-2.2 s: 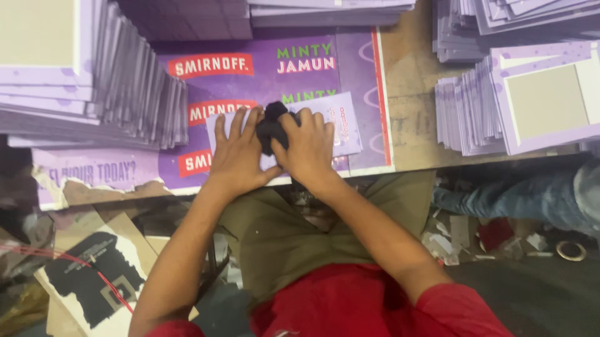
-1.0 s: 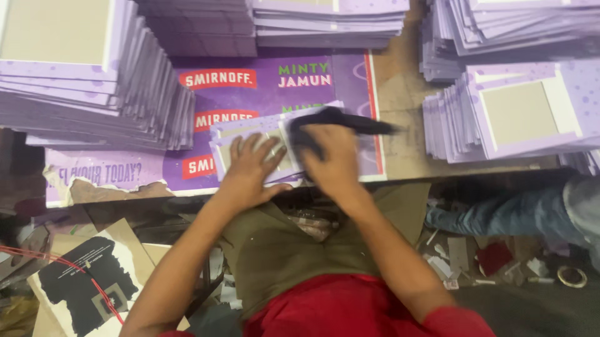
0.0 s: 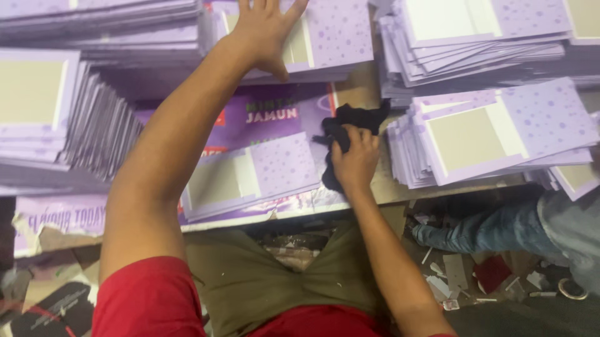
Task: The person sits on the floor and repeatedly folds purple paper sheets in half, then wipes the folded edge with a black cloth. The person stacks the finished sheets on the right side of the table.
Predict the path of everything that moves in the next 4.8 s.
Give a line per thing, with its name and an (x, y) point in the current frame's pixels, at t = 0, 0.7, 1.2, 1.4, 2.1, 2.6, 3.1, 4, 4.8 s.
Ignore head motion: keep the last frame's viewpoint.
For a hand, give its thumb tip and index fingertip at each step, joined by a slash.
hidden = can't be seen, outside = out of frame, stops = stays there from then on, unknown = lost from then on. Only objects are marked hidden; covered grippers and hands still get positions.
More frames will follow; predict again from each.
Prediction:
black cloth: (347, 133) (346, 130) (341, 148) (250, 173) (333, 147) (346, 161) (346, 161) (346, 161) (366, 148)
purple dotted sheet: (298, 33) (286, 27) (270, 48) (270, 48) (270, 48) (270, 48) (270, 48) (270, 48) hidden
purple dotted sheet: (249, 176) (249, 176) (220, 184) (214, 187) (194, 200) (207, 204) (208, 206) (204, 205) (209, 188)
left hand: (281, 83)/outside (256, 76)/outside (237, 183)/(220, 154) (227, 189)/(219, 157) (249, 210)/(215, 157) (254, 210)/(225, 160) (252, 209)/(228, 163) (236, 193)/(227, 159) (245, 219)/(240, 168)
right hand: (337, 142)/(345, 126) (333, 141)/(343, 126) (329, 148)/(343, 139) (236, 192)/(241, 172) (335, 148)/(352, 135) (275, 213)/(293, 163) (278, 205)/(305, 162) (302, 179)/(297, 164) (351, 144)/(369, 127)

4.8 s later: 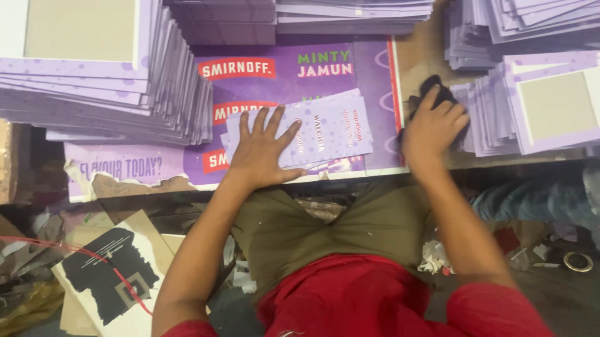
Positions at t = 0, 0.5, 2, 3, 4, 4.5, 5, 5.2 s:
black cloth: (431, 108) (316, 120) (411, 111) stops
purple dotted sheet: (300, 134) (300, 129) (300, 137) (300, 153) (299, 139) (300, 142) (304, 133) (305, 132)
left hand: (302, 175)/(297, 122) (299, 174)/(280, 125) (304, 172)/(300, 109) (296, 168)/(312, 145) (321, 174)/(315, 122) (320, 175)/(314, 123) (313, 146)/(286, 106) (309, 144)/(286, 109)
right hand: (412, 104)/(435, 85) (287, 132)/(289, 102) (352, 122)/(389, 92) (384, 102)/(380, 93) (338, 133)/(359, 104) (329, 113)/(348, 91) (356, 124)/(361, 114) (353, 118)/(358, 108)

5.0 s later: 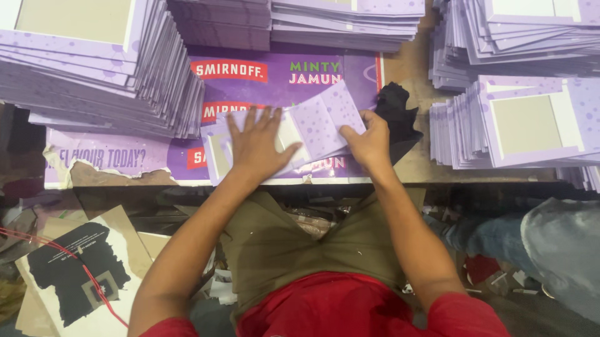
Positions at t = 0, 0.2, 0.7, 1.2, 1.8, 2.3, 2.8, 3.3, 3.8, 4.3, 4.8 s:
black cloth: (397, 120) (397, 120) (397, 120) (397, 120) (397, 120) (397, 120) (397, 120) (397, 120) (384, 103) (351, 142) (378, 118)
purple dotted sheet: (292, 134) (294, 132) (294, 131) (290, 134) (290, 131) (291, 130) (293, 129) (296, 129) (289, 127) (279, 145) (296, 143)
left hand: (301, 146)/(278, 107) (297, 144)/(278, 109) (302, 147)/(282, 107) (303, 145)/(282, 106) (301, 144)/(287, 109) (301, 143)/(286, 106) (301, 144)/(280, 103) (303, 158)/(282, 104) (291, 163)/(277, 95) (276, 181)/(274, 177) (274, 146)/(281, 132)
right hand: (343, 128)/(348, 120) (340, 122)/(345, 114) (307, 131)/(323, 77) (301, 112)/(312, 87) (295, 108)/(310, 87) (315, 148)/(336, 116) (332, 126)/(332, 117) (341, 133)/(343, 122) (371, 120)/(394, 93) (348, 150)/(356, 135) (370, 120)/(386, 107)

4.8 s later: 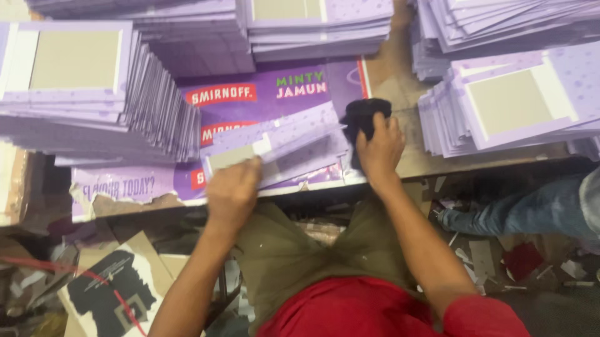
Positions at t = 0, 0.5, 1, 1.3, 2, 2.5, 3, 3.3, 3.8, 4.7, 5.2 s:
black cloth: (364, 124) (362, 124) (358, 129) (353, 131) (365, 125) (345, 205) (263, 154) (328, 107) (342, 139) (367, 100) (368, 110)
purple dotted sheet: (274, 159) (333, 4) (320, 15) stops
purple dotted sheet: hidden (281, 152) (281, 152) (267, 155) (265, 157) (274, 132) (265, 162) (259, 155) (261, 159) (266, 149) (271, 151)
left hand: (255, 164)/(259, 150) outside (320, 77)/(327, 51) (282, 190)/(262, 131) (266, 189)/(248, 136) (267, 140)/(272, 126) (250, 142)/(245, 123) (274, 146)/(254, 128) (288, 183)/(279, 166) (280, 183)/(262, 131) (279, 186)/(267, 131)
right hand: (353, 127)/(368, 112) (362, 130)/(375, 114) (352, 130)/(372, 114) (344, 137)/(360, 121) (361, 132)/(377, 109) (354, 210)/(359, 183) (267, 173)/(266, 146) (325, 118)/(338, 97) (333, 148)/(339, 124) (323, 128)/(335, 110) (306, 143)/(332, 116)

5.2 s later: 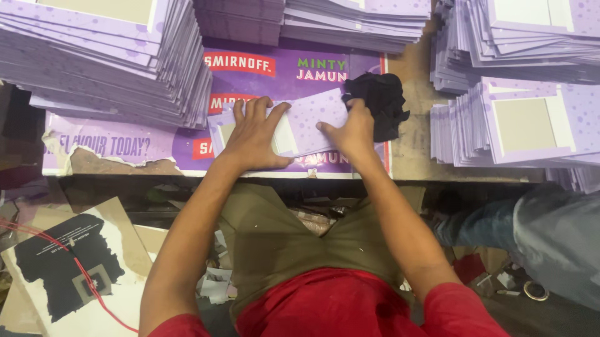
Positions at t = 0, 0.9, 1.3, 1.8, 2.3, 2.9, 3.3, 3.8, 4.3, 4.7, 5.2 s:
black cloth: (379, 103) (379, 103) (379, 103) (379, 103) (379, 103) (366, 97) (280, 119) (360, 81) (425, 103) (233, 131) (239, 132)
purple dotted sheet: (286, 128) (285, 129) (273, 128) (290, 126) (411, 31) outside stops
purple dotted sheet: hidden hidden hidden hidden (300, 128) (300, 128) (297, 118) (286, 126) (287, 127) (293, 113) (277, 119)
left hand: (289, 166)/(286, 106) (299, 163)/(297, 119) (285, 159)/(287, 130) (293, 162)/(288, 122) (371, 64)/(396, 39) (346, 38)/(343, 10) (285, 158)/(276, 103) (282, 164)/(264, 100) (296, 155)/(295, 155) (305, 167)/(297, 153) (253, 185)/(213, 111)
right hand: (320, 126)/(350, 104) (329, 141)/(333, 140) (289, 150)/(294, 130) (334, 135)/(329, 135) (467, 71)/(459, 62) (372, 99)/(393, 76) (285, 124)/(296, 100) (360, 84)/(384, 71) (424, 114)/(450, 100) (229, 141)/(232, 113) (238, 155)/(237, 119)

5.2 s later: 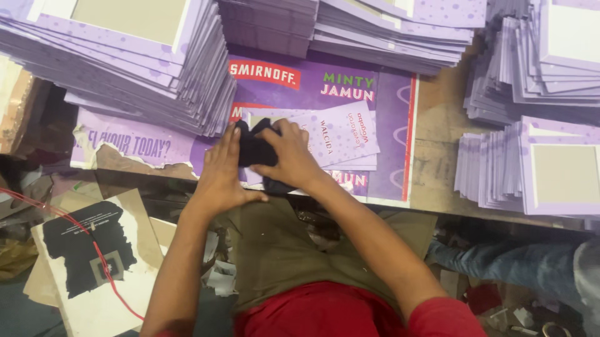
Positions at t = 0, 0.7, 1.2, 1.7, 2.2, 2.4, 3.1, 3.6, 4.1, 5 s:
black cloth: (260, 150) (333, 155) (380, 149) (442, 252) (396, 214) (367, 130) (367, 130) (367, 130) (367, 130) (289, 84)
purple dotted sheet: (300, 140) (358, 156) (359, 154) (365, 158) (322, 162) (302, 165) (317, 154) (305, 156) (308, 157) (313, 159)
left hand: (268, 201)/(237, 126) (327, 130)/(324, 116) (319, 143)/(317, 117) (357, 182)/(363, 127) (284, 177)/(317, 150) (286, 173)/(314, 152) (342, 179)/(341, 131) (334, 174)/(340, 129) (351, 162)/(336, 120) (349, 144)/(331, 101)
right hand: (257, 169)/(260, 134) (328, 166)/(345, 138) (378, 144)/(403, 124) (392, 225)/(429, 215) (368, 144)/(380, 143) (396, 135)/(402, 130) (364, 144)/(377, 130) (342, 155)/(353, 125) (388, 145)/(392, 124) (288, 97)/(305, 49)

